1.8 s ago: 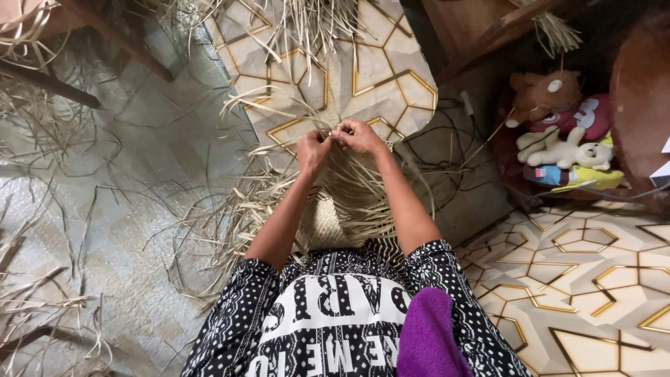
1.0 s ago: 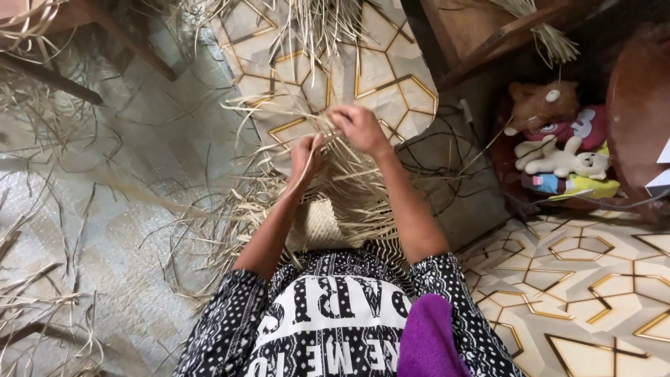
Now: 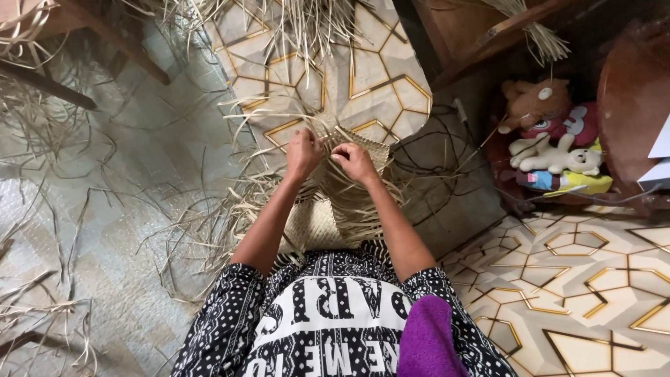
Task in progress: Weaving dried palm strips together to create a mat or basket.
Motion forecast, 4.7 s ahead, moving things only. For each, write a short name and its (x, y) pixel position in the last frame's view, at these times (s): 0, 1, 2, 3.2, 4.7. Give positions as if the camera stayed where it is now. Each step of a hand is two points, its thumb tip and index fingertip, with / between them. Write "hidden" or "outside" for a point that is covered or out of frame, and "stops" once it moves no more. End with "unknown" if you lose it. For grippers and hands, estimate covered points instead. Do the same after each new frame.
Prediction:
left hand: (321, 142)/(313, 144) (320, 152)/(324, 145) (320, 154)/(325, 148) (321, 145)/(325, 143) (325, 141)/(328, 142)
right hand: (333, 158)/(332, 153) (317, 131)/(324, 137) (314, 137)/(318, 133) (330, 148)/(331, 147) (327, 150)/(331, 142)

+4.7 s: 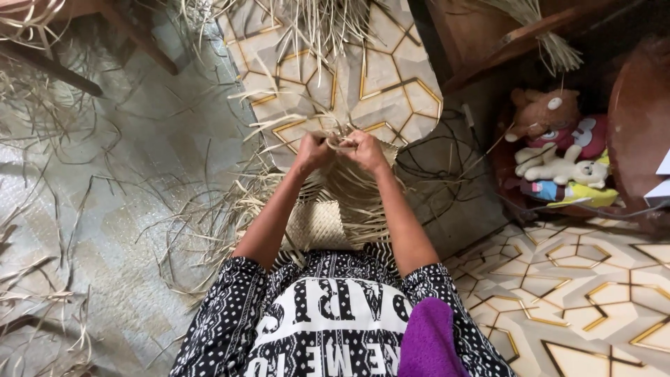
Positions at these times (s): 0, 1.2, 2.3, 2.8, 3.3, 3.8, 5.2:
left hand: (335, 143)/(337, 145) (339, 147)/(342, 145) (344, 145)/(339, 150) (339, 140)/(336, 144) (339, 145)/(337, 138) outside (322, 144)/(322, 147)
right hand: (336, 152)/(341, 145) (342, 137)/(345, 129) (338, 129)/(341, 121) (336, 144)/(346, 142) (336, 171)/(345, 154) (332, 174)/(346, 151) (397, 207)/(405, 218)

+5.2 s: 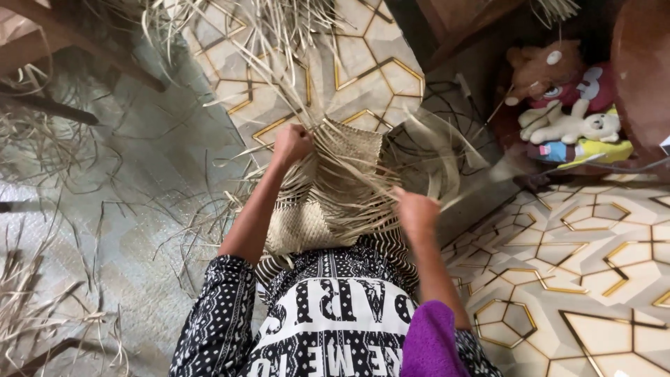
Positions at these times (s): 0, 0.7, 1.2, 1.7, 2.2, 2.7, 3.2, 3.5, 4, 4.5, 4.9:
left hand: (310, 140)/(311, 143) (316, 142)/(314, 144) (319, 135)/(315, 137) (330, 134)/(325, 149) (327, 133)/(322, 129) (325, 125)/(322, 134) (305, 132)/(303, 137) (327, 174)/(331, 183) (314, 135)/(304, 130) (315, 143)/(311, 150) (317, 137)/(318, 140)
right hand: (394, 194)/(404, 205) (334, 149)/(328, 150) (464, 222)/(468, 231) (333, 125)/(327, 122) (330, 123)/(326, 121) (320, 125)/(323, 122) (297, 95)/(288, 84) (328, 124)/(327, 121) (329, 153)/(329, 147) (330, 157)/(329, 153) (333, 148)/(330, 147)

